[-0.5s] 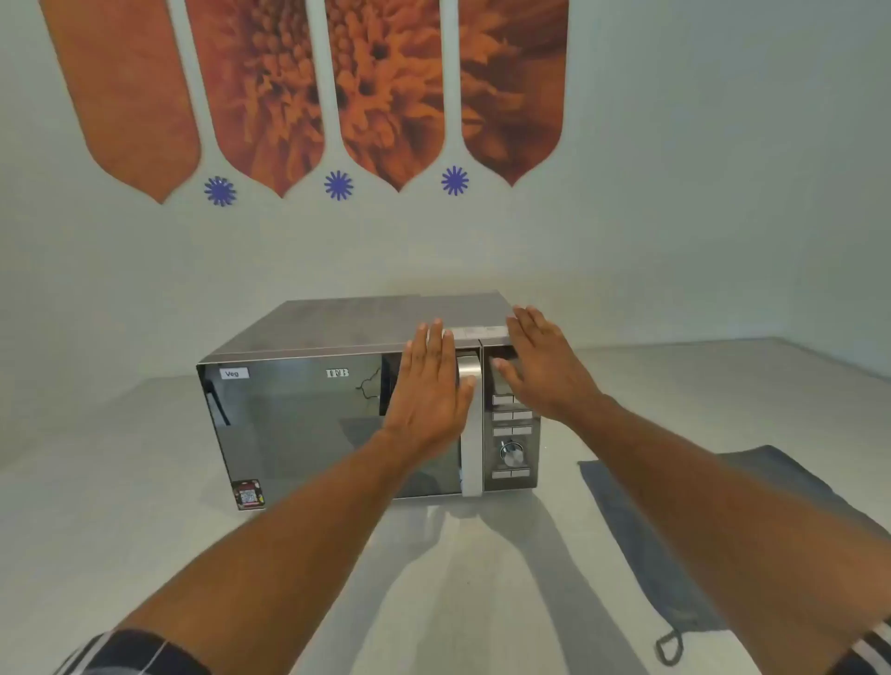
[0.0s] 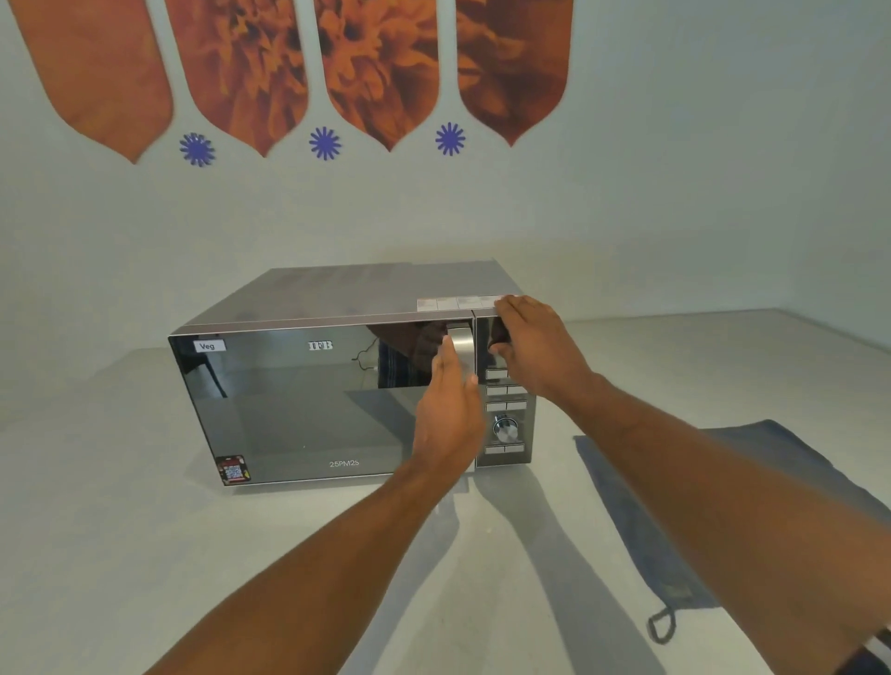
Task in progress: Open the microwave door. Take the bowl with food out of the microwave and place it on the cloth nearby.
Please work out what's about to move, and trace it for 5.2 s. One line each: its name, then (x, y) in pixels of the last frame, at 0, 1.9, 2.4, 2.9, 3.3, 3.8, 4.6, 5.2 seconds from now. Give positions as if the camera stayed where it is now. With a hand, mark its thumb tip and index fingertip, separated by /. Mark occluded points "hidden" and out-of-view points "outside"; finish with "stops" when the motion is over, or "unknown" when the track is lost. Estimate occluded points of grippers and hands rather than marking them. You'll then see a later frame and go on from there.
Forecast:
silver microwave door with dark glass: (331, 402) (307, 450) (264, 478) (225, 504) (146, 531) (85, 535) stops
left hand: (471, 373)/(444, 336) (474, 465)/(455, 436) (418, 507)/(340, 435) (317, 517)/(214, 465) (213, 497)/(79, 487) (309, 421)/(267, 396) (341, 383)/(314, 368) (333, 369)/(341, 373)
right hand: (493, 351)/(500, 306) (455, 463)/(426, 462) unknown

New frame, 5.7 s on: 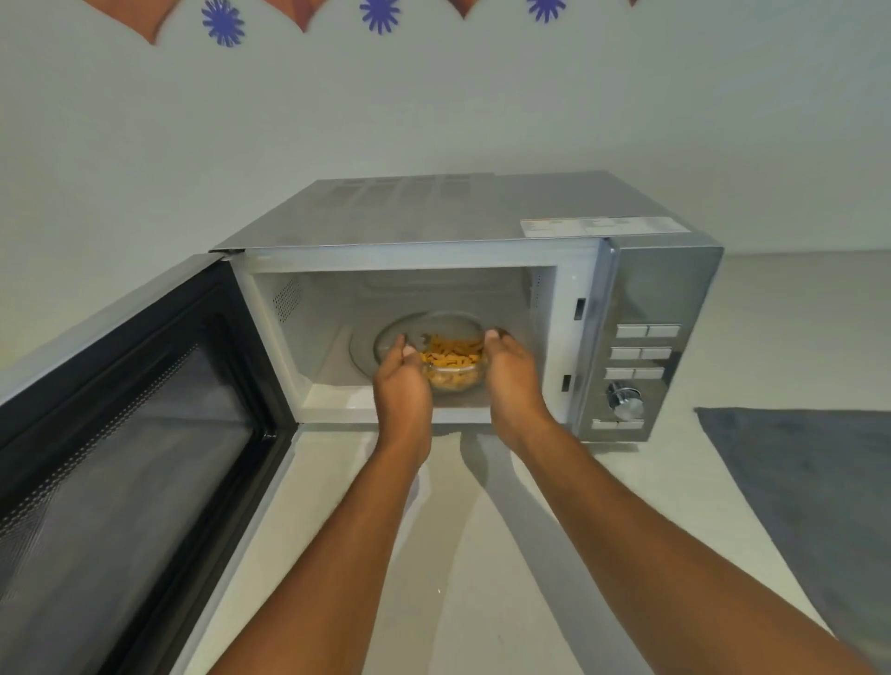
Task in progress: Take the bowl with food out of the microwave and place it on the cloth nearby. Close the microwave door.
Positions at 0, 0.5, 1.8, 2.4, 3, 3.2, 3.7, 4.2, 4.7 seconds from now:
silver microwave door with dark glass: (132, 480) (132, 480) (132, 480) (132, 480) (179, 476) (187, 479) (296, 456) (353, 404) (381, 382)
small glass bowl of orange food: (450, 356) (603, 479) (880, 484) (884, 491) stops
left hand: (409, 353)/(407, 335) (559, 476)/(553, 448) (813, 452)/(791, 435) (506, 476)/(492, 434) (175, 639)/(160, 540) (181, 663)/(162, 575) outside/(423, 650) outside (535, 490)/(522, 451)
right hand: (490, 333)/(469, 336) (669, 464)/(630, 450) outside (572, 457)/(555, 445) outside outside (201, 632)/outside (535, 525)/(393, 427) (623, 510)/(603, 475)

